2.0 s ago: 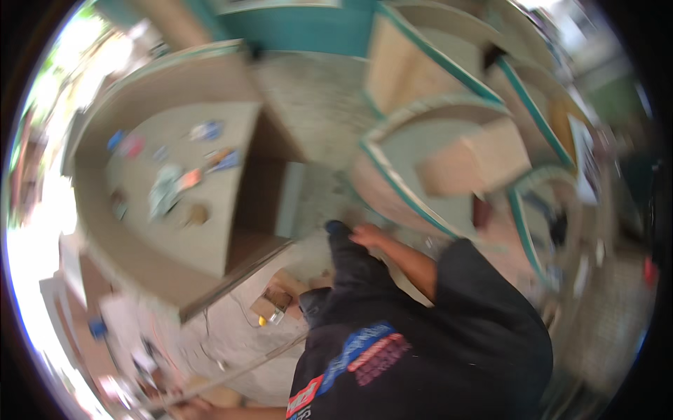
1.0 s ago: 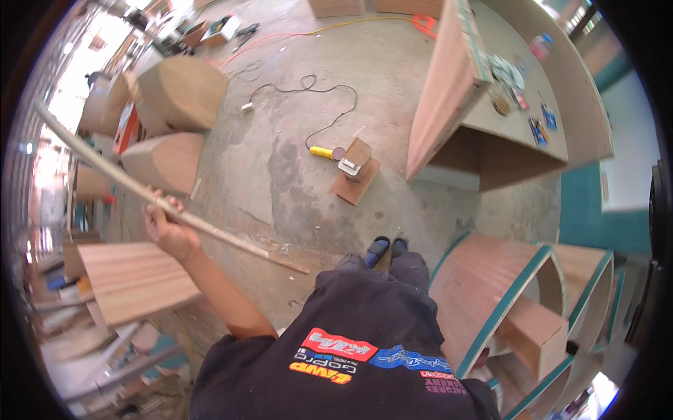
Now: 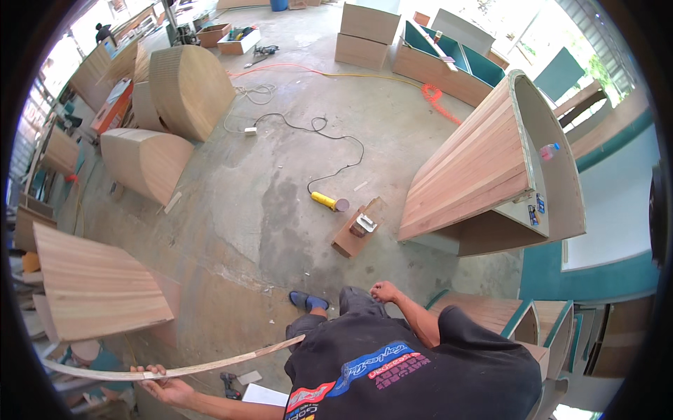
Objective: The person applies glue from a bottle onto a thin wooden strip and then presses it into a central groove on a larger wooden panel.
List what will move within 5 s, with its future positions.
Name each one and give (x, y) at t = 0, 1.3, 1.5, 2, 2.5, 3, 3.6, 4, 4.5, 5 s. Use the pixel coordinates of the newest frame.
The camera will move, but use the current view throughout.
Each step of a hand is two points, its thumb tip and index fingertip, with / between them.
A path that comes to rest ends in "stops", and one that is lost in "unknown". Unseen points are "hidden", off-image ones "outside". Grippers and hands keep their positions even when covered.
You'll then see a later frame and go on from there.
long thin wooden strip: (173, 373) (129, 110) (145, 84) (160, 43) (169, 35) (173, 30) (174, 28) (166, 37) (166, 46) (146, 69)
left hand: (140, 380)/(130, 367) (118, 105)/(116, 103) (136, 80)/(134, 79) (157, 43)/(157, 42) (168, 34)/(164, 37) (167, 26)/(163, 31) (169, 25)/(164, 28) (166, 34)/(161, 39) (166, 43)/(161, 48) (146, 67)/(142, 73)
right hand: (372, 288)/(372, 290) (326, 161)/(327, 165) (328, 176)/(332, 183) (296, 89)/(296, 93) (283, 66)/(283, 68) (271, 52)/(271, 54) (276, 54)/(276, 56) (275, 58)/(277, 61) (223, 70)/(225, 73) (188, 94)/(191, 97)

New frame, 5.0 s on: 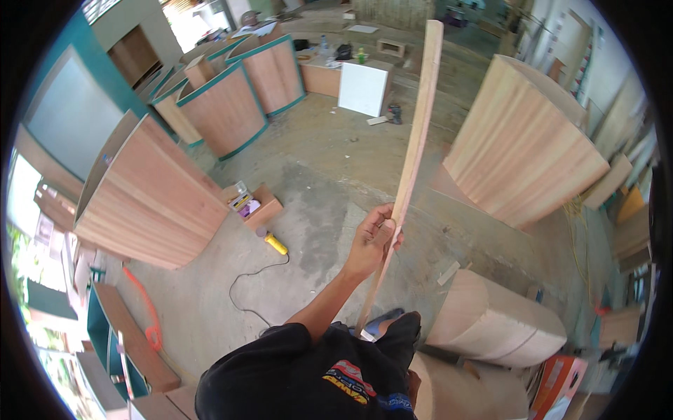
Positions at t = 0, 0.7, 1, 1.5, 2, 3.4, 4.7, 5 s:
long thin wooden strip: (395, 223) (410, 129) (408, 120) (415, 123) (450, 153) (607, 207) (639, 262) (641, 273)
left hand: (392, 221)/(399, 208) (405, 133)/(410, 135) (406, 126)/(409, 129) (412, 129)/(414, 131) (448, 155)/(450, 158) (604, 203)/(601, 209) (638, 257)/(634, 264) (641, 269)/(638, 277)
right hand: (411, 372)/(407, 372) (461, 200)/(458, 205) (429, 120)/(420, 125) (414, 127)/(410, 127) (452, 147)/(452, 149) (605, 203)/(605, 207) (639, 256)/(638, 261) (643, 268)/(641, 272)

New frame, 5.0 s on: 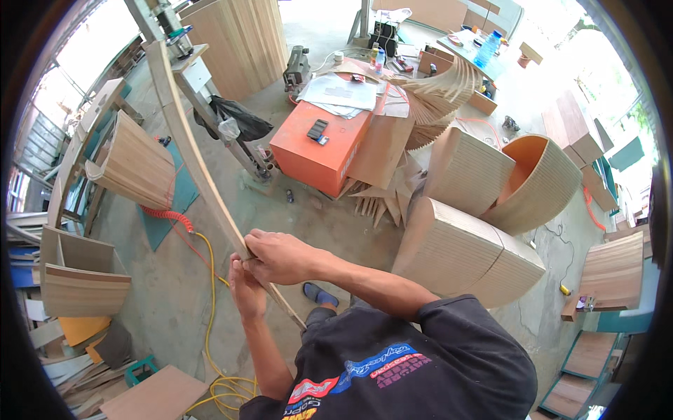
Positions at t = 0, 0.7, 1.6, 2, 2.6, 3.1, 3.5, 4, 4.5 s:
long thin wooden strip: (244, 252) (189, 188) (197, 182) (189, 174) (154, 205) (114, 269) (100, 289) (94, 317) (72, 264)
left hand: (234, 263)/(246, 247) (190, 193)/(191, 190) (197, 180)/(206, 192) (190, 175)/(192, 181) (152, 210)/(162, 217) (111, 267)/(124, 270) (96, 290)/(105, 291) (87, 314)/(92, 307) (68, 257)/(70, 257)
right hand: (250, 265)/(256, 256) (199, 204)/(205, 197) (210, 196)/(214, 190) (200, 190)/(200, 181) (175, 225)/(168, 218) (128, 273)/(127, 265) (111, 291)/(107, 285) (117, 292)/(119, 293) (97, 252)/(95, 250)

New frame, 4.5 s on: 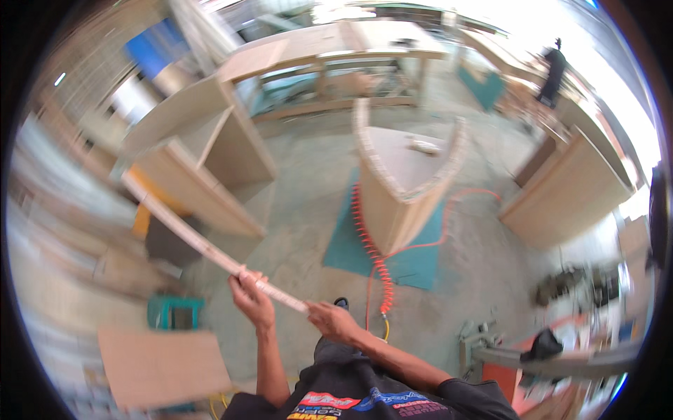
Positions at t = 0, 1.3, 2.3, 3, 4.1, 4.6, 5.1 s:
long thin wooden strip: (240, 272) (541, 158) (564, 128) (560, 126) (471, 103) (450, 98) (453, 74)
left hand: (244, 272)/(247, 266) (548, 160)/(547, 156) (566, 124)/(565, 123) (568, 126)/(566, 123) (472, 101)/(470, 102) (448, 93)/(445, 96) (450, 70)/(444, 72)
right hand: (314, 318)/(310, 301) (522, 212)/(529, 207) (554, 161)/(558, 160) (562, 185)/(559, 186) (589, 145)/(591, 151) (546, 99)/(545, 100) (498, 109)/(497, 116)

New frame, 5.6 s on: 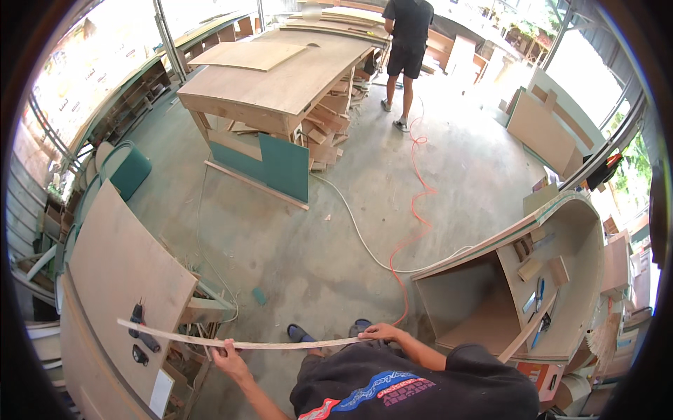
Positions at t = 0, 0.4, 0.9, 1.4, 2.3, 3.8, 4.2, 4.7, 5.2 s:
long thin wooden strip: (233, 344) (206, 307) (223, 265) (336, 177) (493, 123) (452, 43) (433, 29) (427, 14) (419, 12)
left hand: (225, 341)/(216, 338) (196, 301)/(194, 298) (216, 258)/(208, 248) (359, 161)/(348, 149) (499, 106)/(498, 104) (457, 34)/(456, 34) (441, 21)/(441, 20) (426, 13)/(425, 14) (419, 10)/(417, 13)
right hand: (359, 338)/(363, 339) (340, 323)/(346, 325) (371, 303)/(365, 312) (403, 264)/(400, 275) (492, 193)/(484, 200) (483, 79)/(483, 86) (462, 62)/(462, 67) (441, 46)/(441, 49) (399, 20)/(399, 22)

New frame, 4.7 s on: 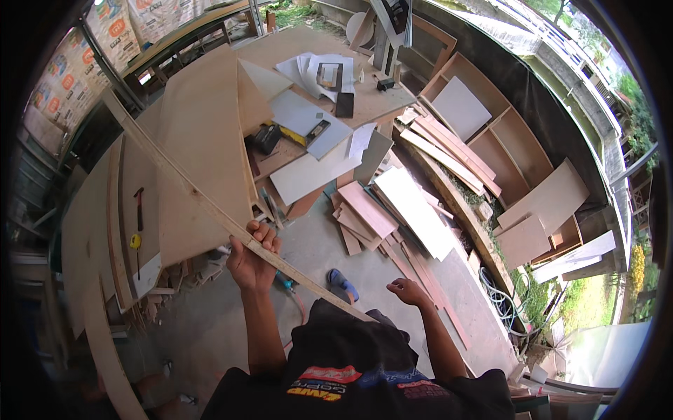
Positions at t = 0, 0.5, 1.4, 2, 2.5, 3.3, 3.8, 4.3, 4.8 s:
long thin wooden strip: (247, 239) (265, 182) (274, 184) (326, 207) (336, 224) (338, 228) (335, 233) (339, 233) (342, 234)
small white glue bottle: (361, 76) (361, 76) (371, 87) (368, 168) (369, 193) (371, 201) (367, 206) (371, 207) (372, 210)
left hand: (229, 238)/(254, 224) (248, 183)/(266, 176) (261, 188)/(273, 178) (301, 222)/(320, 196) (318, 235)/(336, 216) (321, 238)/(339, 219) (318, 242)/(336, 225) (319, 247)/(338, 224) (322, 248)/(341, 224)
right hand: (388, 286)/(392, 285) (368, 106)/(375, 108) (370, 87)/(370, 85) (378, 176)/(365, 166) (373, 199)/(366, 193) (373, 207)/(369, 201) (369, 212)/(365, 207) (372, 214)/(368, 208) (374, 216)/(370, 211)

